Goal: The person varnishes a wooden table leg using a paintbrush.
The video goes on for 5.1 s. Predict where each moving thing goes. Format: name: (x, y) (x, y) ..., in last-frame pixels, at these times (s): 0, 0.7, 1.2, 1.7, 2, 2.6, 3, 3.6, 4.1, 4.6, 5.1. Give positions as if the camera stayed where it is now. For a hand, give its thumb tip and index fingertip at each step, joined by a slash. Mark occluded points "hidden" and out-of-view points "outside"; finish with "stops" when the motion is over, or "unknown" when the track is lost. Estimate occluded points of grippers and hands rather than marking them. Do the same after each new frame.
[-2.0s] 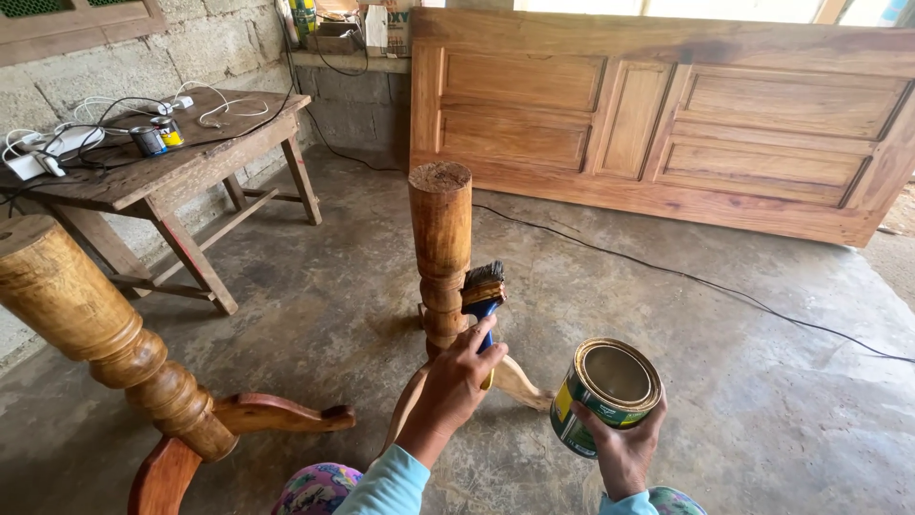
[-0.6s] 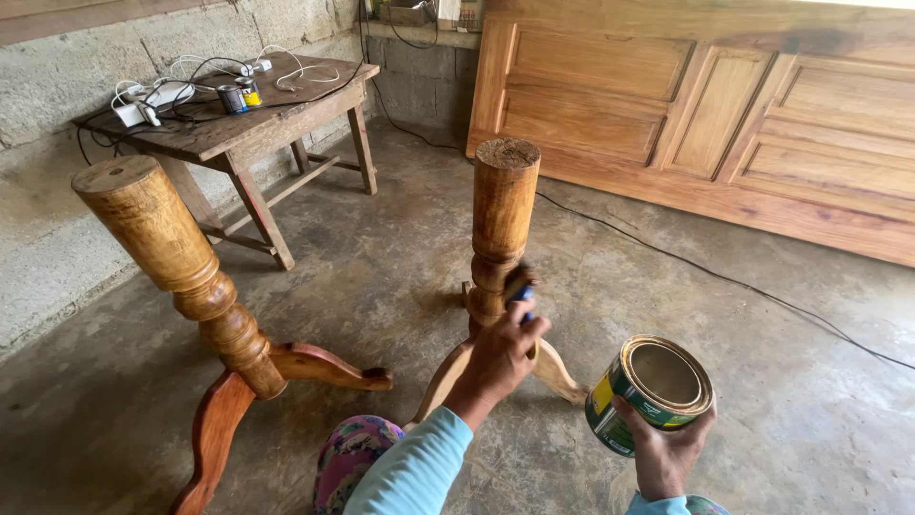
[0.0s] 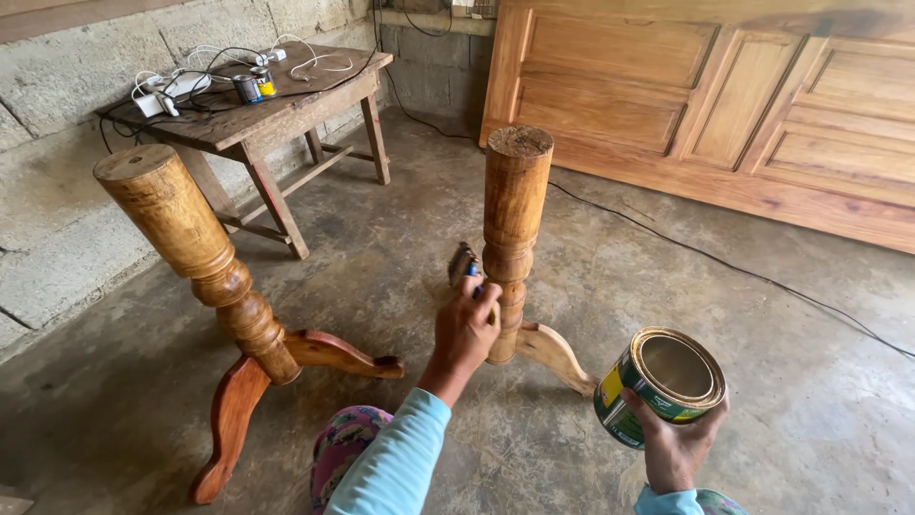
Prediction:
blue paintbrush with yellow tip: (470, 276) (520, 283) (517, 297) (508, 296) (453, 268) (486, 288) (516, 311) (449, 291) (549, 323) (478, 295) (511, 311)
left hand: (492, 298)/(493, 288) (537, 319)/(545, 306) (536, 335)/(540, 327) (508, 316)/(508, 309) (462, 283)/(463, 279) (485, 303)/(487, 297) (519, 331)/(520, 328) (478, 314)/(481, 312) (559, 368)/(565, 362) (508, 326)/(506, 327) (531, 351)/(532, 349)

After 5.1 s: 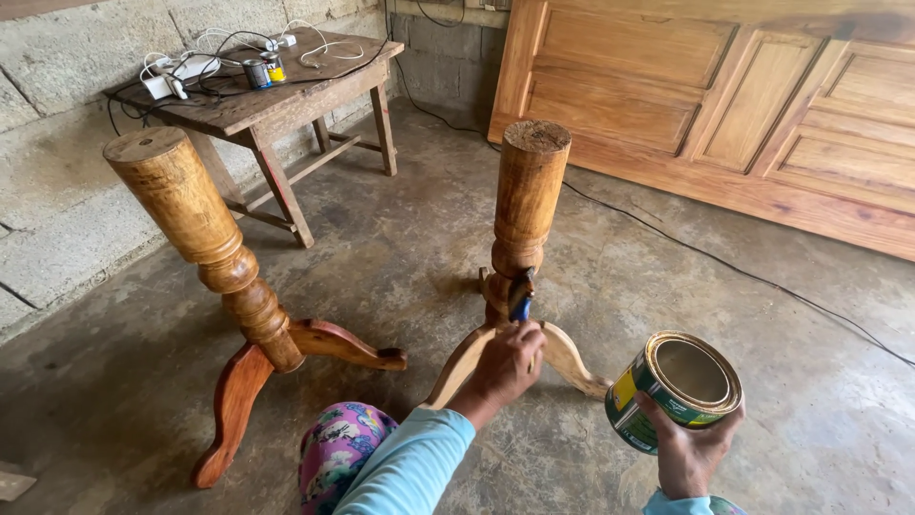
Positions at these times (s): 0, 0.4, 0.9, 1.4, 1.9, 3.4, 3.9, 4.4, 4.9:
blue paintbrush with yellow tip: (522, 308) (514, 305) (491, 306) (537, 297) (550, 296) (608, 367) (602, 364) (597, 361) (548, 266)
open green varnish can: (673, 393) (670, 392) (672, 392) (671, 392) (663, 389) (609, 388) stops
left hand: (541, 349)/(542, 346) (539, 341)/(539, 338) (524, 335)/(523, 335) (551, 337)/(555, 333) (555, 329)/(560, 326) (627, 352)/(623, 348) (624, 349)/(619, 343) (616, 345)/(615, 341) (558, 294)/(553, 292)
right hand: (642, 397)/(720, 379) (640, 395)/(718, 377) (641, 397)/(719, 377) (639, 397)/(717, 376) (627, 396)/(710, 371) (568, 410)/(645, 366) (567, 411)/(644, 363) (565, 413)/(646, 364) (576, 407)/(654, 363)

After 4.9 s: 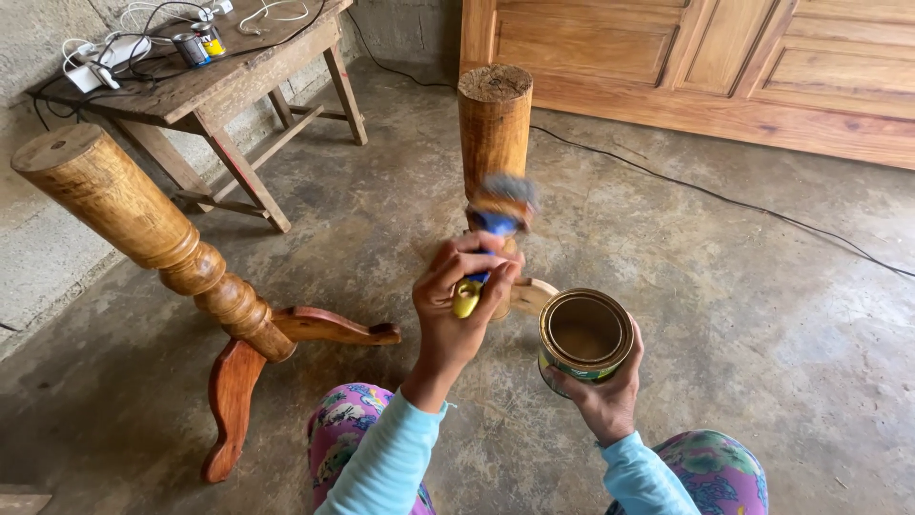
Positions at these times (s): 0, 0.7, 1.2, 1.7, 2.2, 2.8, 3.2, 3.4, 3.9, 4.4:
blue paintbrush with yellow tip: (495, 233) (481, 251) (468, 214) (495, 320) (547, 327) (553, 330) (577, 338) (584, 338) (593, 349) (587, 354)
left hand: (507, 262)/(503, 261) (496, 262)/(491, 264) (476, 233)/(480, 231) (433, 283)/(442, 286) (550, 324)/(544, 289) (558, 343)/(553, 310) (594, 356)/(600, 325) (603, 351)/(608, 327) (604, 357)/(613, 335) (598, 365)/(607, 345)
right hand: (552, 371)/(627, 316) (565, 368)/(642, 318) (566, 366)/(644, 316) (550, 387)/(639, 326) (545, 382)/(627, 320) (544, 378)/(627, 323) (549, 380)/(626, 324) (546, 387)/(622, 327) stops

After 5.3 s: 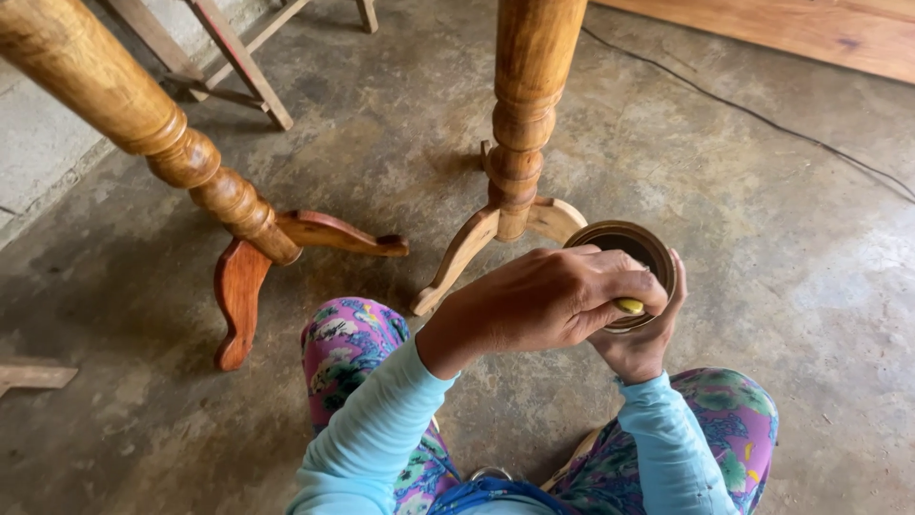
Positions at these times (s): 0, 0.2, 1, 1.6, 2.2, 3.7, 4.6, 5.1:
blue paintbrush with yellow tip: (626, 303) (631, 303) (634, 317) (635, 322) (639, 318) (631, 301) (634, 295) (604, 247)
open green varnish can: (619, 278) (624, 276) (618, 284) (617, 285) (627, 288) (618, 298) (625, 291) (629, 284)
left hand: (637, 319)/(652, 302) (642, 323)/(655, 309) (646, 335)/(658, 323) (650, 340)/(658, 329) (650, 336)/(663, 326) (639, 316)/(652, 305) (644, 314)/(650, 289) (597, 226)/(598, 220)
right hand: (579, 312)/(679, 256) (578, 310)/(677, 255) (577, 321)/(675, 262) (577, 326)/(675, 265) (581, 323)/(686, 268) (563, 333)/(671, 274) (576, 326)/(674, 265) (583, 317)/(682, 260)

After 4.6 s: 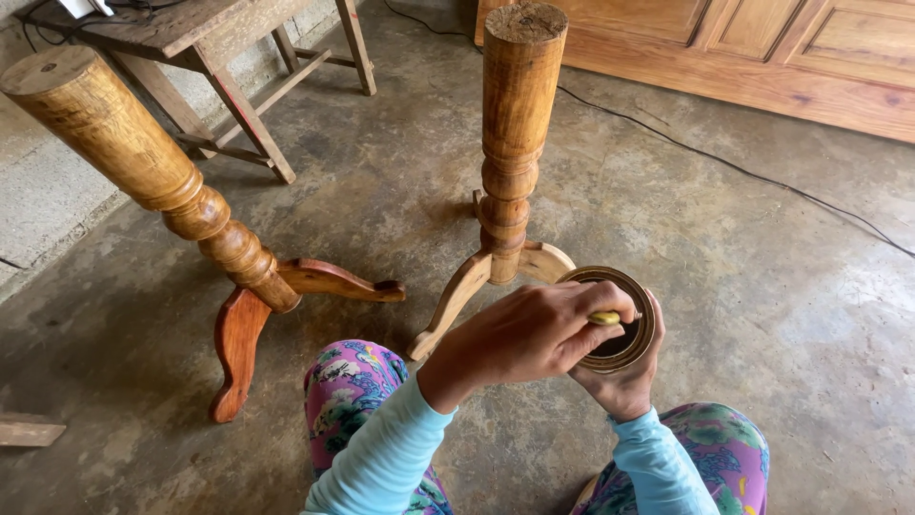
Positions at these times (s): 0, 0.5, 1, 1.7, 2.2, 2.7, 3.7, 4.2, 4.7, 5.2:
blue paintbrush with yellow tip: (606, 319) (577, 277) (553, 261) (551, 262) (549, 260) (550, 257) (545, 257) (540, 261) (555, 271) (489, 200)
open green varnish can: (606, 320) (609, 314) (613, 315) (615, 316) (615, 319) (617, 321) (617, 321) (615, 323) (612, 318) (624, 315)
left hand: (616, 336)/(619, 312) (569, 258)/(570, 252) (509, 226)/(517, 229) (504, 226)/(517, 234) (497, 222)/(513, 231) (492, 222)/(509, 228) (487, 223)/(504, 227) (481, 223)/(496, 225) (514, 234)/(526, 241) (452, 220)/(456, 218)
right hand: (563, 355)/(648, 295) (568, 347)/(655, 290) (576, 344)/(662, 290) (579, 342)/(662, 292) (580, 345)/(665, 293) (579, 345)/(663, 293) (577, 345)/(663, 294) (576, 347)/(662, 294) (574, 350)/(661, 294) (585, 344)/(674, 294)

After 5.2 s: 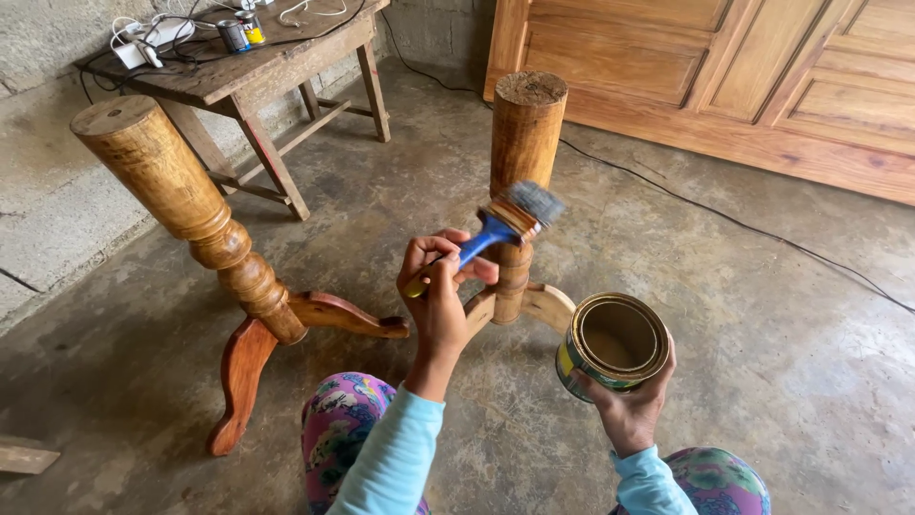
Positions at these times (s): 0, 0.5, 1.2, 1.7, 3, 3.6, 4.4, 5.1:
blue paintbrush with yellow tip: (488, 236) (494, 253) (475, 240) (457, 145) (481, 239) (486, 256) (510, 181) (505, 224)
open green varnish can: (613, 348) (636, 344) (640, 345) (630, 342) (616, 361) (646, 358) (657, 357) (685, 350)
left hand: (454, 253)/(457, 251) (481, 280)/(485, 272) (448, 251)/(455, 247) (422, 180)/(433, 171) (460, 248)/(462, 244) (465, 259)/(472, 253) (483, 220)/(491, 209) (481, 234)/(487, 229)
right hand: (577, 374)/(660, 328) (602, 368)/(683, 332) (606, 368)/(688, 331) (593, 372)/(680, 327) (602, 374)/(646, 329) (626, 365)/(683, 329) (635, 364)/(695, 330) (663, 360)/(727, 331)

